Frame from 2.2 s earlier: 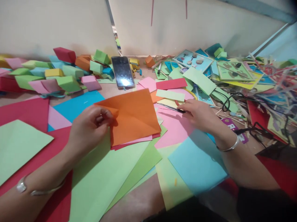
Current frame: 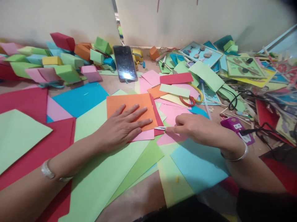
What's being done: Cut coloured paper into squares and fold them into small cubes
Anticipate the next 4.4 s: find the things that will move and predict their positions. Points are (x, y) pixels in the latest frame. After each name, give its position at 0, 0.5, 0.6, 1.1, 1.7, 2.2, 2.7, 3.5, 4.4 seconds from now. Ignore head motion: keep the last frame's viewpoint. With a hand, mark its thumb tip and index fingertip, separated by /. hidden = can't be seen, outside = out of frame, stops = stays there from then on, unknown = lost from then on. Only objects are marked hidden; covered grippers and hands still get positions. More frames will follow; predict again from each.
orange paper square: (132, 110) (132, 111) (132, 111) (132, 112) (132, 114) (134, 114) (135, 113) (135, 119) (136, 116)
slim craft knife: (162, 128) (165, 126) (165, 126) (162, 128) (165, 125) (159, 133) (153, 137) (146, 144) (169, 104)
left hand: (141, 127)/(152, 121) (145, 127)/(154, 119) (146, 127)/(154, 118) (147, 126)/(155, 117) (149, 129)/(155, 117) (150, 129)/(156, 119) (145, 136)/(153, 122) (130, 136)/(142, 125) (144, 147)/(141, 127)
right hand: (172, 131)/(172, 132) (173, 129)/(171, 127) (173, 129)/(169, 128) (166, 132)/(177, 133) (178, 128)/(166, 128) (165, 133)/(178, 137) (160, 141)/(160, 139) (153, 149)/(147, 146) (173, 111)/(169, 112)

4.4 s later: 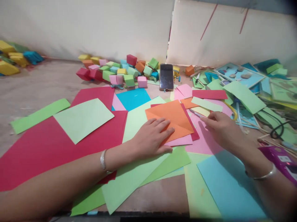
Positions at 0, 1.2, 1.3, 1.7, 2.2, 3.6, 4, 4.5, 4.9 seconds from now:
orange paper square: (171, 120) (170, 112) (173, 118) (173, 121) (171, 121) (166, 124) (168, 113) (167, 110) (140, 137)
slim craft knife: (202, 115) (198, 115) (197, 116) hidden hidden (233, 139) stops
pink paper square: (182, 141) (182, 141) (182, 141) (182, 141) (182, 141) hidden hidden hidden (150, 132)
left hand: (175, 148)/(172, 130) (159, 121)/(162, 119) (164, 131)/(167, 128) (173, 149)/(169, 131) (167, 135)/(167, 132) (166, 130)/(159, 120) (159, 114)/(152, 109) (156, 109)/(154, 114) (160, 120)/(155, 119)
right hand: (205, 123)/(199, 123) (198, 124)/(192, 112) (196, 124)/(192, 112) (187, 117)/(195, 124) (184, 122)/(182, 118) (181, 131)/(180, 121) (184, 123)/(182, 123) (190, 118)/(188, 122) (187, 121)/(185, 120)

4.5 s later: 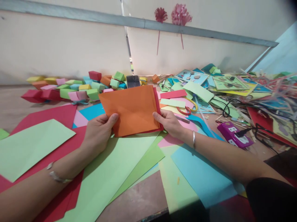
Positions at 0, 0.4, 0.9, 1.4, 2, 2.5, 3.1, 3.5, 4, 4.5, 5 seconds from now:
orange paper square: (131, 112) (103, 145) (110, 146) (125, 110) (119, 106) (114, 101) (125, 111) (126, 111) (120, 107) (113, 96) (113, 95)
orange paper square: hidden hidden hidden hidden (145, 112) (141, 109) (151, 115) (152, 113) (148, 112) (148, 100) (155, 94)
red paper square: hidden (136, 140) (137, 138) (157, 107) (148, 107) (142, 119) (130, 141) stops
red paper square: hidden hidden hidden hidden hidden hidden hidden hidden (154, 106) (163, 109) (157, 115)
pink paper square: hidden (110, 135) (114, 134) hidden hidden hidden hidden hidden hidden (118, 127) (129, 119)
pale green paper square: hidden (144, 124) (144, 123) (163, 107) (150, 133) (150, 133) (150, 133) hidden hidden hidden hidden
pale green paper square: hidden hidden hidden hidden hidden hidden (157, 114) (155, 137) stops
left hand: (121, 114)/(120, 119) (124, 122)/(120, 123) (125, 122)/(124, 127) (118, 115)/(114, 115) (114, 114)/(110, 107) (113, 112)/(107, 105) (118, 117)/(115, 110) (119, 118)/(115, 111) (118, 116)/(114, 110) (115, 110)/(112, 106) (111, 108)/(111, 104)
right hand: (151, 113)/(154, 119) (153, 118)/(151, 118) (154, 118)/(149, 121) (153, 117)/(156, 118) (156, 109)/(156, 105) unknown

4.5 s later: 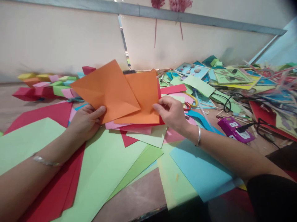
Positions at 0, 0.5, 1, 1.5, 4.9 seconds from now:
orange paper square: (108, 93) (108, 92) (96, 87) (86, 83) (121, 103)
orange paper square: (144, 96) (152, 89) (158, 75) (148, 82) (182, 83)
red paper square: (160, 105) (155, 111) (147, 94) (142, 105) (159, 122)
pink paper square: (114, 125) (125, 117) (114, 104) (89, 119) (133, 131)
left hand: (110, 107)/(107, 103) (106, 105)/(106, 101) (99, 104)/(93, 101) (100, 105)/(96, 103) (110, 116)/(112, 108)
right hand: (154, 105)/(161, 111) (163, 91)/(168, 99) (172, 85)/(172, 90) (166, 89)/(168, 93) (199, 84)/(205, 88)

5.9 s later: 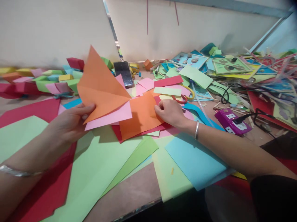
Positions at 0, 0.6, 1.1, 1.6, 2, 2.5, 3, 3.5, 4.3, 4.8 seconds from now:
orange paper square: (111, 102) (129, 112) (134, 114) (135, 114) (140, 98) (139, 73) (120, 120) (125, 126) (120, 118) (128, 116)
orange paper square: (142, 115) (155, 112) (155, 112) (156, 119) (137, 102) (99, 68) hidden hidden hidden hidden
red paper square: (155, 128) (155, 128) (155, 128) (157, 131) (110, 99) (86, 72) (151, 94) (146, 107) (76, 117) hidden
pink paper square: (121, 124) (129, 132) (129, 132) (129, 138) (133, 127) (122, 121) hidden hidden hidden hidden
pink paper square: hidden hidden hidden hidden (117, 110) (118, 29) (120, 96) (120, 111) hidden hidden
right hand: (158, 107)/(163, 112) (159, 101)/(164, 108) (152, 112)/(151, 102) (148, 114)/(147, 112) (153, 103)/(151, 98) (151, 93)/(154, 89) (139, 121)/(135, 109) (133, 119)/(133, 109) (130, 113)/(129, 105) (135, 117)/(135, 110)

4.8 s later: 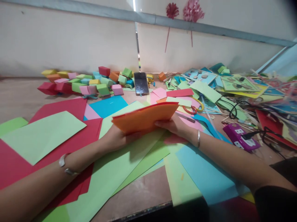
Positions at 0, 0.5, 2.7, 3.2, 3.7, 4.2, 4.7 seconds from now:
orange paper square: (145, 120) (140, 112) (154, 111) (154, 110) (150, 111) stops
pale green creased paper sheet: (45, 134) (45, 134) outside (56, 106) (86, 110) (124, 115) (130, 118)
red paper sheet: (64, 106) (64, 106) (64, 106) (74, 110) (107, 113) (145, 117) (151, 118)
left hand: (142, 131)/(143, 121) (138, 121)/(133, 118) (3, 92)/(6, 84) (67, 121)/(68, 109) unknown
right hand: (155, 122)/(153, 115) (156, 115)/(155, 116) (161, 112)/(162, 111) (160, 112)/(161, 110) (160, 110)/(161, 107) (152, 117)/(149, 112) (162, 128)/(155, 125)

